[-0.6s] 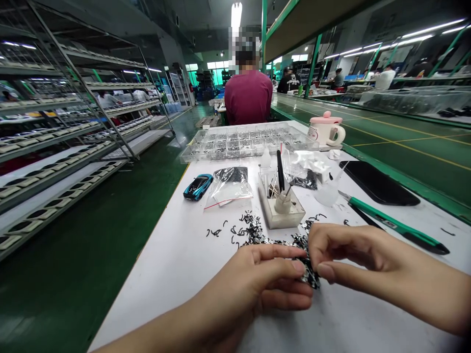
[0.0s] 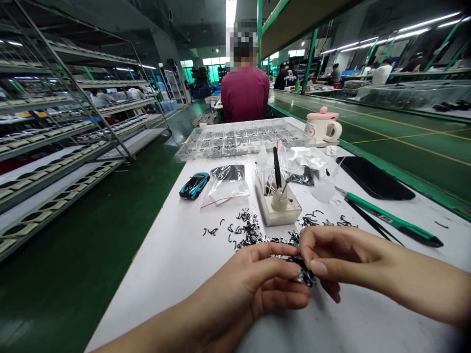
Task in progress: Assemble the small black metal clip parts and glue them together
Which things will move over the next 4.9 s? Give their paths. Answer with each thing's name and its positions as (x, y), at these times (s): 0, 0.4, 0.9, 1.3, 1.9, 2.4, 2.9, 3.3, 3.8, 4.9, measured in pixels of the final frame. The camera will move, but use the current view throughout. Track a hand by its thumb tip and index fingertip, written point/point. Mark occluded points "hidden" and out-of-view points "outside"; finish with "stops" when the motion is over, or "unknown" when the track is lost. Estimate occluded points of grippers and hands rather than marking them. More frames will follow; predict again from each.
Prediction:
small black clip assembly: (305, 272) (302, 274) (304, 279) (304, 274) (307, 267) (295, 256) (280, 254) (285, 259) (290, 276) (295, 284)
translucent white glue bottle: (324, 186) (324, 186) (324, 186) (324, 186) (324, 186) (324, 186) (324, 186) (333, 173) (438, 265) (424, 287)
left hand: (305, 271)/(305, 257) (302, 270)/(303, 258) (301, 278)/(311, 265) (293, 275)/(301, 254) (304, 260)/(298, 253) (304, 255)/(283, 241) (299, 244)/(270, 235) (304, 253)/(275, 238) (309, 282)/(287, 253) (317, 298)/(288, 267)
right hand: (304, 265)/(312, 275) (303, 274)/(312, 283) (304, 279)/(308, 285) (309, 268)/(310, 276) (318, 282)/(318, 276) (306, 260)/(308, 262) (337, 172)/(355, 159) (326, 174)/(331, 170) (409, 275)/(373, 263) (404, 290)/(367, 287)

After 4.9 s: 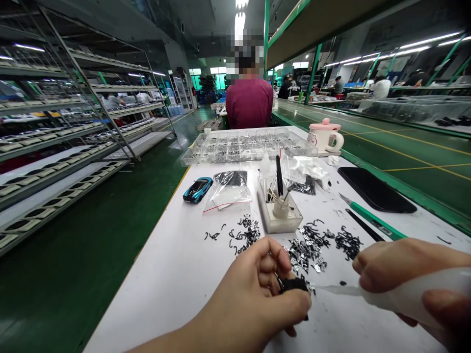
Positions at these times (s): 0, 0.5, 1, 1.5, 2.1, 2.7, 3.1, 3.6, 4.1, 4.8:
translucent white glue bottle: (419, 298) (418, 299) (432, 251) (333, 184) (408, 197) (382, 211) (381, 211) (373, 214) (373, 215) (382, 186)
thin metal pick tool: (286, 195) (286, 195) (286, 195) (286, 195) (333, 217) (328, 238) (327, 240) (323, 241) (323, 242) (311, 191)
left hand: (316, 305)/(288, 274) (313, 305)/(287, 274) (312, 299)/(286, 271) (316, 306)/(286, 275) (314, 294)/(283, 269) (317, 294)/(283, 267) (317, 294)/(283, 268) (315, 296)/(283, 269) stops
right hand: (399, 299)/(365, 297) (400, 305)/(365, 295) (406, 225)/(370, 224) (306, 183)/(307, 188) (369, 175)/(386, 194) (349, 199)/(368, 220) (347, 200)/(363, 218) (342, 200)/(356, 220) (338, 199)/(350, 220) (343, 176)/(350, 184)

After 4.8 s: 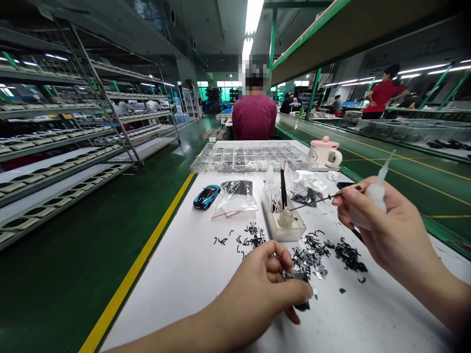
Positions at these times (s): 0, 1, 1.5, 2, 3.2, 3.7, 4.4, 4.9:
small black clip assembly: (299, 288) (272, 236) (237, 207) (250, 217) (261, 219) (291, 271) (307, 267) (309, 260)
thin metal pick tool: (315, 202) (292, 205) stops
left hand: (317, 292)/(290, 269) (287, 239)/(270, 231) (249, 206)/(233, 203) (259, 216)/(245, 208) (266, 219)/(260, 210) (312, 278)/(293, 254) (320, 268)/(296, 249) (308, 261)/(297, 239)
right hand: (343, 191)/(349, 198) (314, 200)/(317, 198) (247, 262)/(248, 265) (237, 255)/(236, 248) (286, 261)/(273, 263) unknown

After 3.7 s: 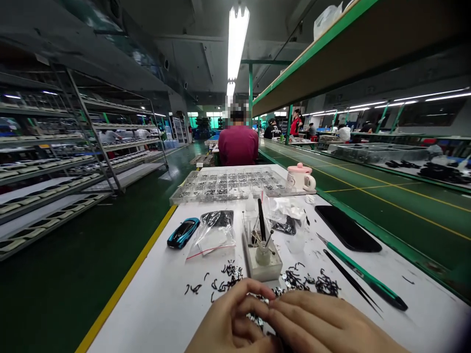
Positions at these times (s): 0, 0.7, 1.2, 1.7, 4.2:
small black clip assembly: (266, 329) (277, 325) (278, 315) (276, 318) (282, 341)
left hand: (286, 337)/(270, 303) (287, 327)/(269, 300) (278, 318)/(269, 287) (281, 336)/(271, 293) outside/(276, 326)

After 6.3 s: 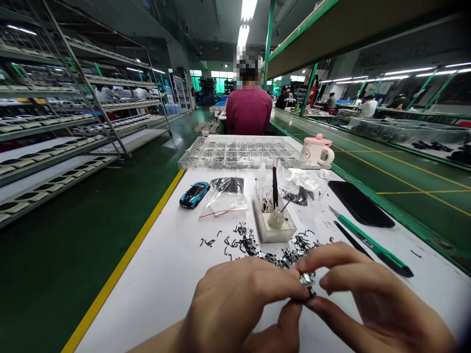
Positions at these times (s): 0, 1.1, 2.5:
small black clip assembly: (305, 286) (303, 291) (302, 296)

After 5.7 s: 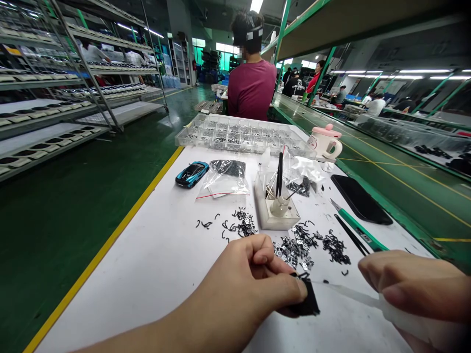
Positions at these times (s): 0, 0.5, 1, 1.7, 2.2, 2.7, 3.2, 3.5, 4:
small black clip assembly: (304, 296) (304, 295) (284, 275) (283, 278) (286, 279) stops
translucent white glue bottle: hidden hidden (356, 201) (385, 202) (383, 204) (374, 204) (379, 200) (384, 199) (381, 202)
thin metal pick tool: (288, 197) (288, 197) (288, 197) (329, 220) stops
left hand: (305, 292)/(261, 270) (306, 288)/(260, 267) (288, 265)/(254, 254) (290, 269)/(258, 256) (293, 269)/(268, 264) (294, 269)/(269, 264) (294, 268)/(270, 264) (294, 270)/(272, 265) (293, 269)/(263, 260)

